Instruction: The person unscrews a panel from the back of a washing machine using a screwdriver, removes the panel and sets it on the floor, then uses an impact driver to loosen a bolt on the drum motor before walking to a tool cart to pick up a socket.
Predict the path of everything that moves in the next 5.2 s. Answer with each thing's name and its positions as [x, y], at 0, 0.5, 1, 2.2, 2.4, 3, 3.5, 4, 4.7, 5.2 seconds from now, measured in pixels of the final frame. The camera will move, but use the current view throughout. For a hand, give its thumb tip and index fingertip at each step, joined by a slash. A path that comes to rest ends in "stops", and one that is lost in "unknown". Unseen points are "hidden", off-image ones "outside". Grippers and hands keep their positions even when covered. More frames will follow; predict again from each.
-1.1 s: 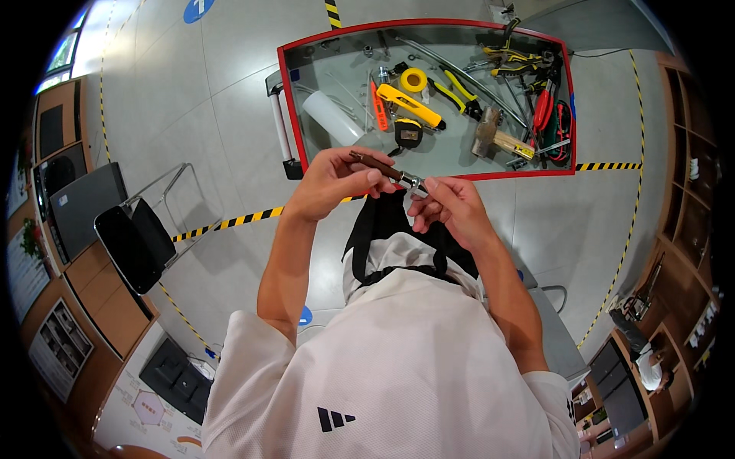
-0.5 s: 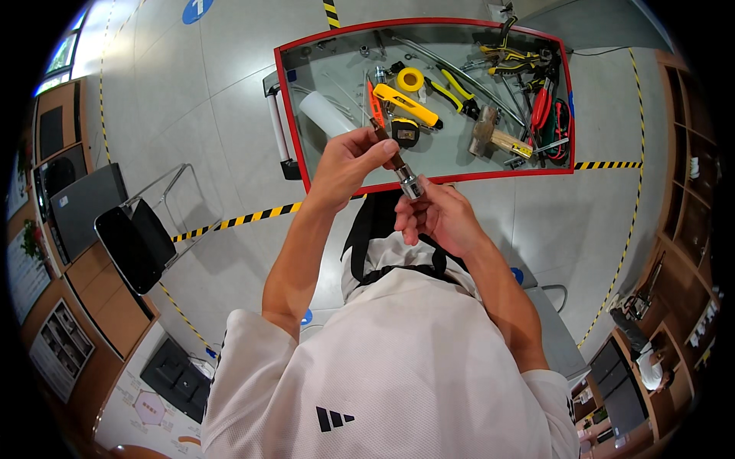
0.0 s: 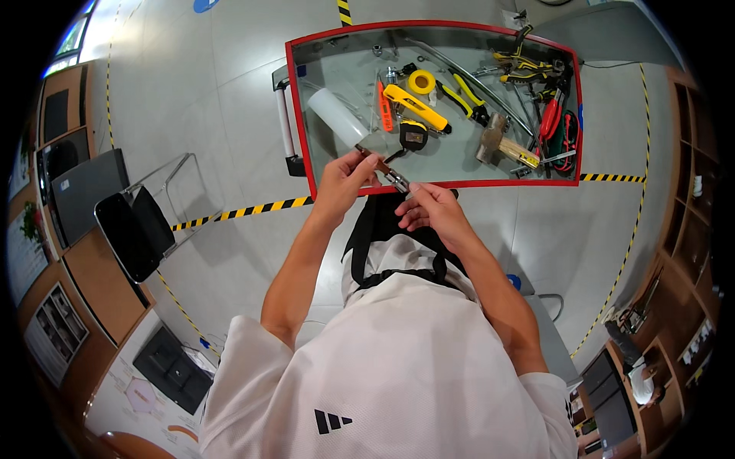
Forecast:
brown driver bit with chrome socket end: [384, 169] [360, 166] [368, 167] hidden hidden hidden hidden hidden hidden hidden
short chrome socket: [390, 75] [390, 75] [390, 72] [410, 147] [428, 164] [440, 189] [453, 198] [458, 193] [485, 184] [463, 169]
left hand: [374, 158]/[382, 159] [355, 161]/[359, 164] [357, 156]/[358, 169] [394, 151]/[401, 132] [403, 161]/[415, 142] [414, 186]/[418, 141] [419, 188]/[420, 138] [423, 187]/[427, 137] [436, 190]/[439, 142] [433, 185]/[442, 149]
right hand: [415, 185]/[401, 196] [415, 150]/[411, 150] [388, 83]/[401, 92] [413, 164]/[427, 129] [422, 177]/[434, 145] [439, 193]/[447, 155] [448, 199]/[456, 165] [454, 198]/[462, 173] [481, 184]/[482, 170] [459, 172]/[459, 148]

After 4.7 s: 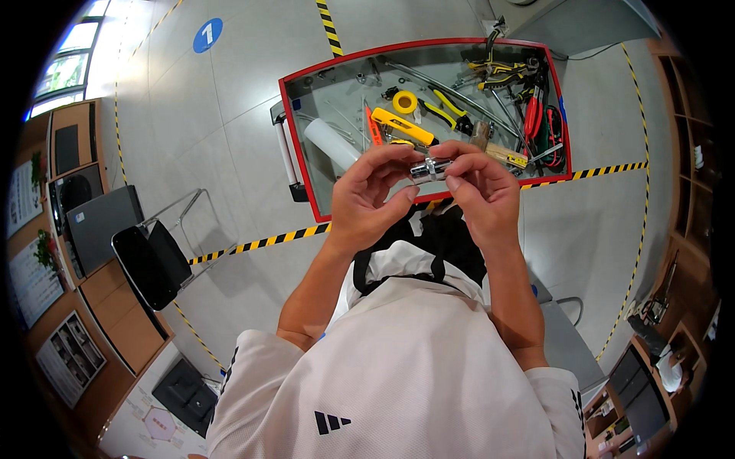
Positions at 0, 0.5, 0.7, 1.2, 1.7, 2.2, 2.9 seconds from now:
short chrome socket: [430, 170] [419, 170] [410, 182] [367, 129] [347, 105] [356, 81] [357, 82]
left hand: [412, 193]/[408, 150] [414, 191]/[416, 158] [410, 191]/[415, 166] [365, 136]/[365, 123] [342, 110]/[344, 101] [356, 96]/[352, 79] [352, 80]/[353, 76]
right hand: [452, 181]/[447, 167] [435, 175]/[432, 154] [424, 181]/[424, 163] [445, 200]/[444, 193] [446, 206]/[446, 200] [451, 212]/[452, 206] [455, 217]/[455, 211]

